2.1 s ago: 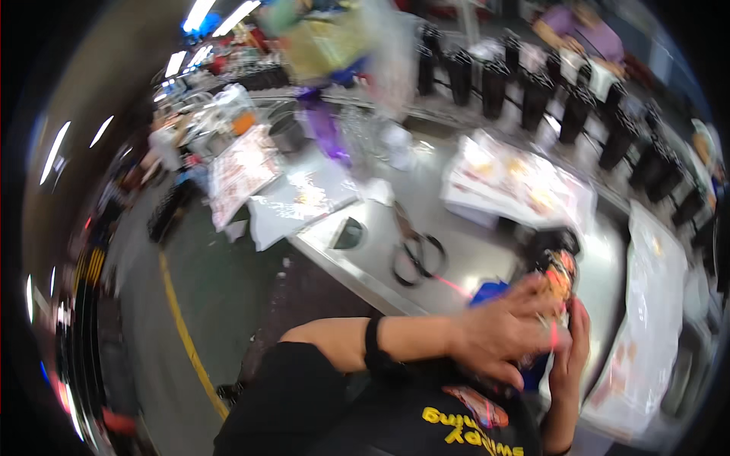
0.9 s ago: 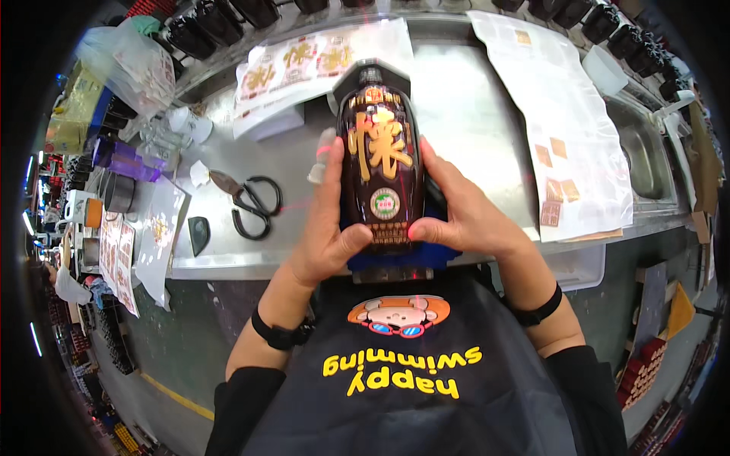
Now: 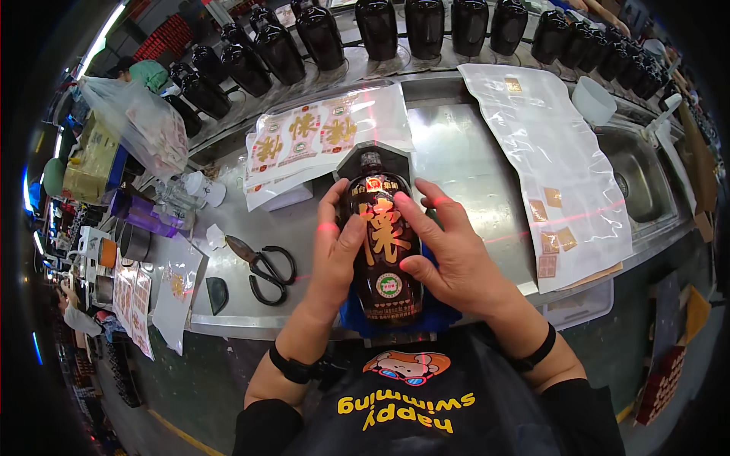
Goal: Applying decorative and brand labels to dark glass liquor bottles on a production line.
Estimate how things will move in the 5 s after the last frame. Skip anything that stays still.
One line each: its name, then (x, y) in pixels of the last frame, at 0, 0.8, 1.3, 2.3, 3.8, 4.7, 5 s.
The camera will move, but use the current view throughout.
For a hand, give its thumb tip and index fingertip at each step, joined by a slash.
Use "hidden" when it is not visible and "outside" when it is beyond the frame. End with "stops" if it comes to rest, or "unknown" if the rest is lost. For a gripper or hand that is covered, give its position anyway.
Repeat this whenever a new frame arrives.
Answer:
green squeegee with black grip: hidden (451, 189) (394, 167) (393, 158) hidden (389, 347) (411, 330)
left hand: (363, 216)/(351, 182) (373, 212)/(379, 165) (363, 202)/(354, 167) (335, 211)/(334, 168) (409, 313)/(338, 238) (401, 304)/(342, 239) (398, 320)/(345, 236)
right hand: (399, 265)/(404, 200) (441, 187)/(442, 164) (377, 161)/(381, 146) (369, 149)/(382, 136) (420, 304)/(417, 290) (414, 352)/(398, 351) (436, 343)/(428, 327)

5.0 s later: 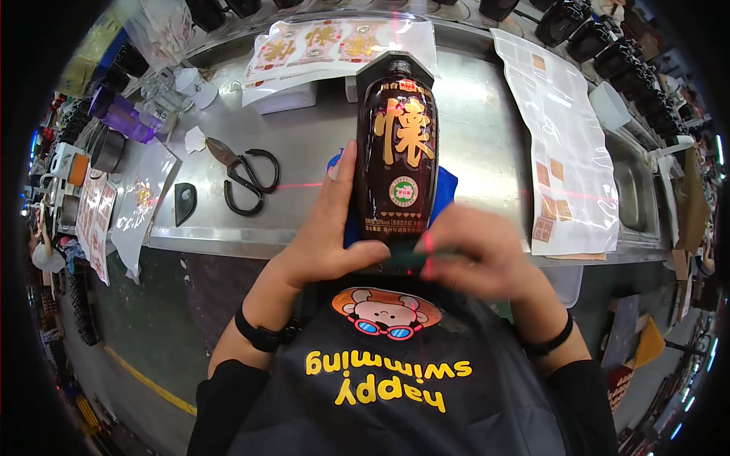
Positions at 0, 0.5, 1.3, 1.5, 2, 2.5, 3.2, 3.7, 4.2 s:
green squeegee with black grip: (408, 258) (437, 206) (408, 223) (380, 235) (468, 134) (456, 151) (444, 162) stops
left hand: (394, 244)/(351, 142) (397, 243)/(370, 157) (391, 237)/(352, 164) (391, 238)/(355, 165) (393, 242)/(353, 167) (384, 247)/(350, 158) (420, 134)/(434, 107) (422, 125)/(430, 101) (402, 99)/(409, 68)
right hand: (433, 278)/(428, 257) (437, 205)/(437, 196) (416, 232)/(407, 205) (407, 225)/(392, 210) (450, 144)/(454, 135) (463, 141)/(455, 140) (451, 146)/(444, 149) stops

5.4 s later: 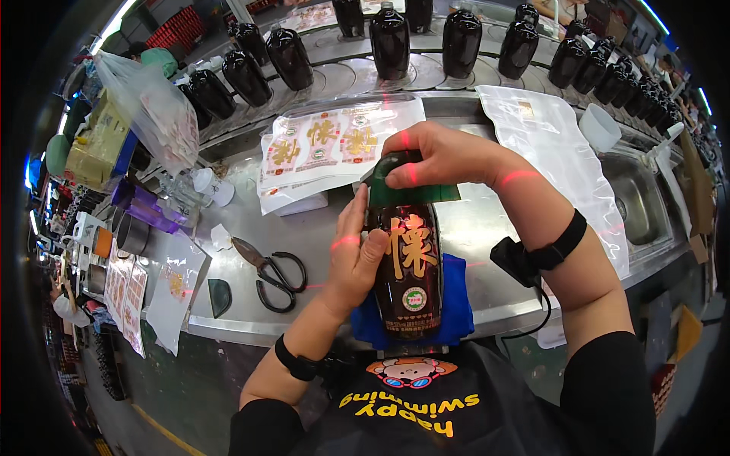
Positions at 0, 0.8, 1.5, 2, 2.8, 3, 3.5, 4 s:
green squeegee with black grip: (408, 182) (412, 286) (460, 210) (415, 296) (405, 199) (410, 299) (468, 245) (446, 288)
left hand: (381, 232)/(360, 186) (411, 326)/(369, 261) (420, 283)/(412, 220) (410, 328)/(381, 263) (409, 322)/(368, 267) stops
right hand: (397, 186)/(391, 175) (408, 258)/(401, 239) (459, 209)/(459, 196) (434, 285)/(418, 272) (410, 278)/(406, 256) (420, 301)/(417, 287) (463, 238)/(462, 232) (443, 327)/(434, 318)

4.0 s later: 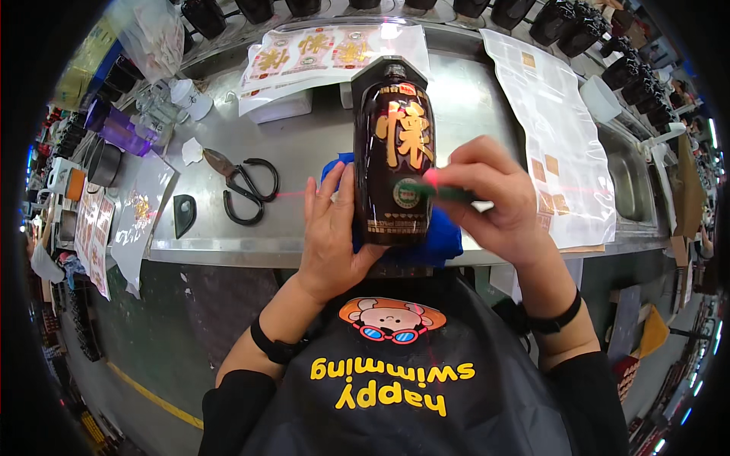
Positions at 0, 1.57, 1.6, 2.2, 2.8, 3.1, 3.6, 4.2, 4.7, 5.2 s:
green squeegee with black grip: (439, 193) hidden hidden hidden hidden hidden hidden (448, 130) (447, 131) (446, 139)
small square gold label: (540, 168) (540, 168) (540, 168) (534, 164) (564, 128) (554, 117) (409, 128) (400, 128) stops
left hand: (393, 239)/(349, 167) (392, 238)/(381, 169) (392, 238)/(380, 168) (387, 238)/(365, 163) (380, 253)/(347, 165) (391, 252)/(367, 167) (392, 248)/(350, 147) (384, 127)/(369, 98) (387, 135)/(370, 99) (391, 141)/(366, 98)
right hand: (431, 240)/(423, 225) (549, 120)/(530, 106) (557, 130)/(539, 117) (544, 181)/(531, 164) (555, 136)/(558, 134) (555, 122)/(558, 118) (407, 132)/(418, 121) (417, 131)/(431, 128) (415, 135)/(431, 130) (414, 148)/(433, 132)

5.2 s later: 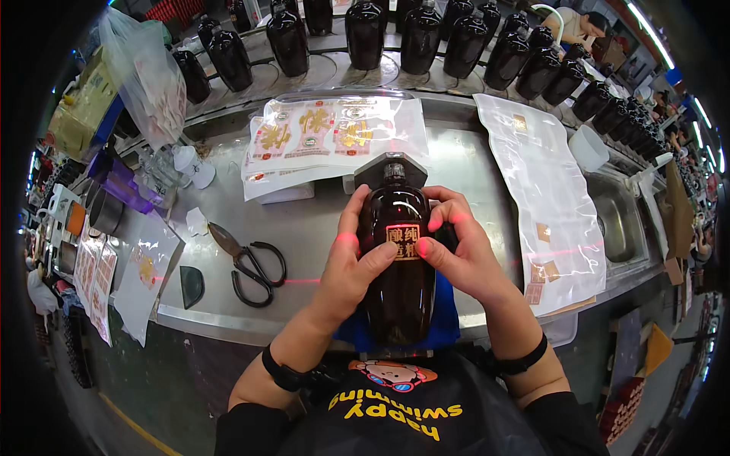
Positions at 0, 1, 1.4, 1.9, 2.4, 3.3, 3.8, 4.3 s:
dark glass liquor bottle: (397, 260) (398, 259) (398, 259) (398, 260) (396, 260) (393, 271) (282, 359) (223, 436)
dark glass liquor bottle: hidden (301, 43) (301, 43) (301, 43) (301, 43) (493, 54) hidden hidden
green squeegee with black grip: (445, 236) (466, 211) (411, 192) (395, 216) (453, 240) hidden hidden hidden
small square gold label: (403, 242) (401, 242) (402, 239) (403, 243) (399, 243) (391, 264) hidden hidden
left hand: (394, 245)/(369, 191) (392, 246)/(366, 190) (384, 242)/(365, 192) (379, 267)/(356, 201) (396, 309)/(379, 233) (393, 184)/(403, 197) (247, 416)/(220, 351) (215, 443)/(208, 446)
right hand: (416, 248)/(432, 228) (433, 227)/(448, 187) (415, 208)/(411, 189) (414, 224)/(404, 205) (448, 221)/(450, 209) (492, 60)/(482, 46) unknown

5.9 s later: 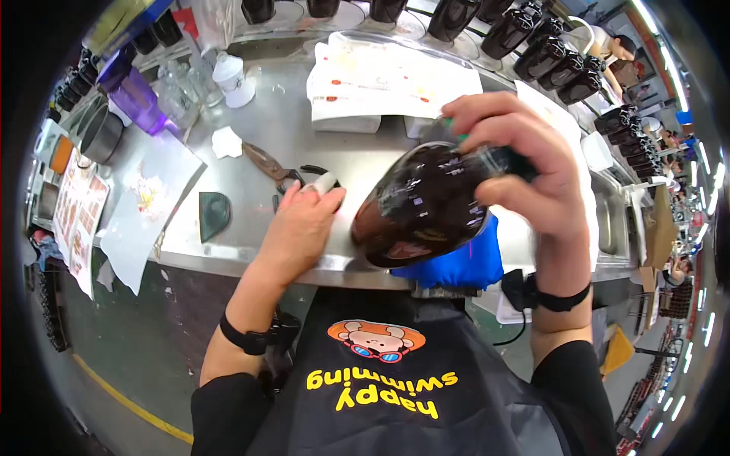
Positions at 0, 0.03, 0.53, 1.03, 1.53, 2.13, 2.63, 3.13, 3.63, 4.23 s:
dark glass liquor bottle: (424, 205) (420, 201) (378, 188) (405, 210) (475, 213) (477, 208) (476, 198) (493, 197) (492, 178) (495, 185)
green squeegee with black grip: (508, 160) (504, 164) (504, 200) (504, 221) (503, 236) (504, 227) (506, 215) hidden hidden hidden
large gold character decal: (422, 93) (422, 93) (422, 93) (422, 93) (422, 93) (422, 93) (422, 93) (422, 93) (441, 92) (465, 86)
black-handled scissors: (284, 177) (281, 174) (255, 163) stops
left hand: (342, 215)/(355, 189) (331, 211)/(339, 184) (392, 227)/(345, 139) (407, 258)/(362, 153) (498, 200)/(458, 158) (497, 217)/(441, 149) (487, 217)/(430, 146) (445, 284)/(462, 202) (449, 277)/(479, 227) (450, 273)/(457, 203)
right hand: (471, 191)/(474, 149) (460, 193)/(463, 150) (409, 194)/(412, 137) (415, 237)/(439, 150) (509, 168)/(475, 174) (505, 164)/(470, 179) (499, 159)/(469, 180) (506, 118)/(490, 102) (471, 104)/(441, 104) (471, 89)/(479, 95)

